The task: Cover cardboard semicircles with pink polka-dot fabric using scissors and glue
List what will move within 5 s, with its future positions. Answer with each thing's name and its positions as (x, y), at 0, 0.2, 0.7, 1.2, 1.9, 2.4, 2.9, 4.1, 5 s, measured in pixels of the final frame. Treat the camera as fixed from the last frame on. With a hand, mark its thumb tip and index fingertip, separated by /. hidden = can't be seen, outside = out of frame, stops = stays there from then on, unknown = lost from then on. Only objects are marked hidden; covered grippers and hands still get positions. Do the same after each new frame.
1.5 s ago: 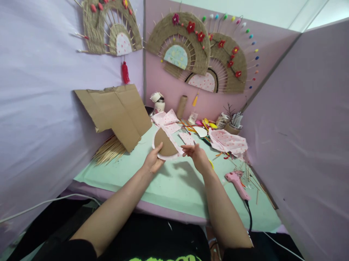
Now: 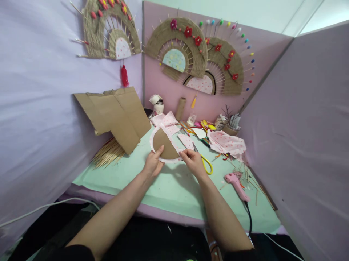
cardboard semicircle with pink polka-dot fabric: (164, 146) (169, 149) (179, 161) (177, 160) (169, 144) (158, 144) (154, 144) (154, 148) (155, 147)
scissors with red and yellow handles: (201, 157) (201, 157) (201, 157) (201, 157) (199, 159) (201, 145) (191, 151) (189, 157) (194, 151)
left hand: (165, 145)/(163, 138) (170, 149)/(170, 143) (180, 161)/(182, 155) (179, 159)/(180, 154) (170, 143)/(171, 141) (158, 140)/(162, 137) (156, 138)/(160, 136) (158, 143)/(160, 139) (158, 142)/(159, 138)
right hand: (180, 152)/(182, 158) (186, 149)/(182, 154) (192, 145)/(190, 155) (188, 147)/(188, 156) (198, 162)/(203, 163) (197, 150)/(200, 148) (185, 156)/(189, 154) (186, 161)/(192, 161) (189, 153)/(195, 157)

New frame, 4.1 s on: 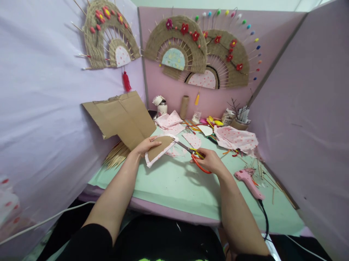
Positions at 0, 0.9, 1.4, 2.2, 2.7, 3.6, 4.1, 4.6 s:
cardboard semicircle with pink polka-dot fabric: (159, 148) (160, 147) (158, 136) (158, 135) (163, 138) (168, 139) (171, 141) (172, 145)
scissors with red and yellow handles: (194, 154) (199, 149) (194, 145) (188, 149) stops
left hand: (162, 143)/(164, 139) (162, 141)/(163, 138) (156, 138)/(158, 132) (160, 139)/(159, 131) (166, 142)/(164, 133) (171, 143)/(170, 135) (175, 147)/(177, 140) (178, 152)/(180, 148)
right hand: (191, 159)/(198, 159) (194, 151)/(200, 155) (188, 151)/(194, 147) (185, 153)/(190, 153) (186, 152)/(191, 151) (187, 150)/(192, 153) (187, 150)/(191, 154) (185, 151)/(189, 155)

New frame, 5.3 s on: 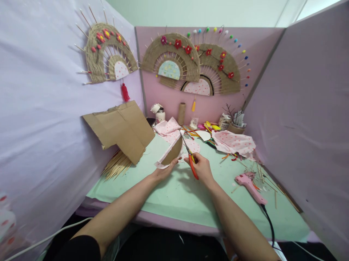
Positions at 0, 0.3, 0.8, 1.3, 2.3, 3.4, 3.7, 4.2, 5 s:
cardboard semicircle with pink polka-dot fabric: (172, 152) (172, 152) (170, 151) (170, 151) (167, 148) (178, 157) (177, 155) (179, 159) (188, 163)
scissors with red and yellow handles: (190, 155) (191, 155) (192, 156) (193, 155) (196, 160) (203, 163) stops
left hand: (179, 160)/(180, 155) (178, 159)/(181, 155) (175, 156)/(179, 154) (174, 155)/(178, 151) (163, 152)/(169, 143) (174, 160)/(178, 152) (178, 160)/(180, 152) (180, 162)/(184, 154) (173, 153)/(179, 150)
right hand: (185, 158)/(192, 162) (186, 157)/(193, 163) (187, 157)/(192, 162) (189, 156)/(194, 162) (198, 164)/(201, 165) (199, 151)/(198, 153) (198, 151)/(196, 149) (198, 152)/(197, 150) (193, 155)/(193, 155)

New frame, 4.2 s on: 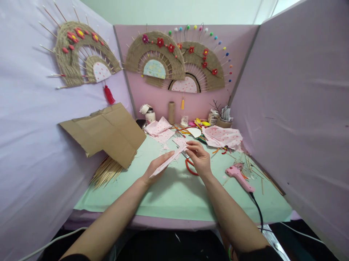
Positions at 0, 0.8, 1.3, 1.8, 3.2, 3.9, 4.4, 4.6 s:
cardboard semicircle with pink polka-dot fabric: (169, 159) (178, 162) (173, 161) (175, 160) (178, 176) stops
left hand: (170, 163)/(174, 153) (163, 153)/(169, 150) (167, 158)/(169, 155) (172, 163)/(176, 160) (176, 163)/(177, 161) (172, 156)/(174, 164) (170, 158)/(170, 168) (169, 158)/(169, 168)
right hand: (187, 151)/(186, 148) (182, 153)/(184, 153) (177, 161)/(180, 151) (181, 158)/(180, 155) (179, 162)/(174, 152) (179, 164)/(177, 158) (182, 162)/(175, 159) (180, 165)/(173, 160)

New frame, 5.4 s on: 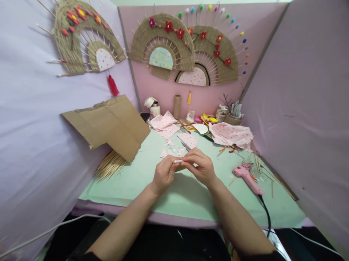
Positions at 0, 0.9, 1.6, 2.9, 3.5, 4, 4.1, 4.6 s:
cardboard semicircle with pink polka-dot fabric: (180, 165) (181, 166) (175, 164) (179, 173) stops
pink hot glue gun: (247, 178) (247, 178) (246, 174) (187, 164) (187, 163) (189, 163) (190, 163) (192, 163)
left hand: (177, 164)/(183, 162) (179, 157)/(180, 151) (169, 156)/(172, 153) (178, 164)/(180, 160) stops
right hand: (182, 163)/(180, 161) (186, 153)/(185, 153) (241, 174)/(248, 174) (192, 168)/(187, 170) (192, 169)/(187, 171) (194, 169)/(189, 170) (195, 169)/(190, 171) (196, 168)/(192, 166)

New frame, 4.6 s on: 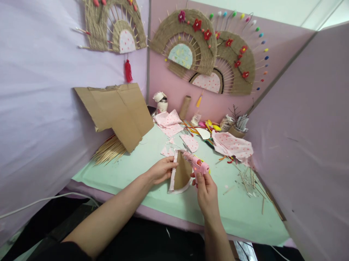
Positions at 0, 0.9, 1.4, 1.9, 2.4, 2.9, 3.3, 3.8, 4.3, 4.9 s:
cardboard semicircle with pink polka-dot fabric: (181, 173) (181, 172) (181, 171) (181, 170) (181, 169) (181, 168) (180, 166) (184, 168) (189, 184) (188, 181)
pink hot glue gun: (198, 165) (202, 168) (204, 168) (205, 168) (205, 170) (206, 170) (208, 171) (234, 184) (237, 188) (237, 188)
left hand: (181, 164)/(184, 160) (181, 163)/(184, 159) (181, 163)/(184, 158) (181, 162)/(183, 157) (180, 161)/(183, 156) (179, 160)/(183, 156) (178, 159)/(181, 154) (177, 160)/(182, 154) (184, 180)/(193, 176) (185, 175)/(190, 175)
right hand: (198, 171)/(193, 168) (202, 173)/(196, 176) (203, 173)/(198, 177) (204, 174)/(199, 177) (206, 175)/(200, 178) (207, 176)/(201, 180) (210, 177)/(204, 180) (232, 183)/(238, 185) (188, 155)/(187, 163) (187, 159)/(194, 169)

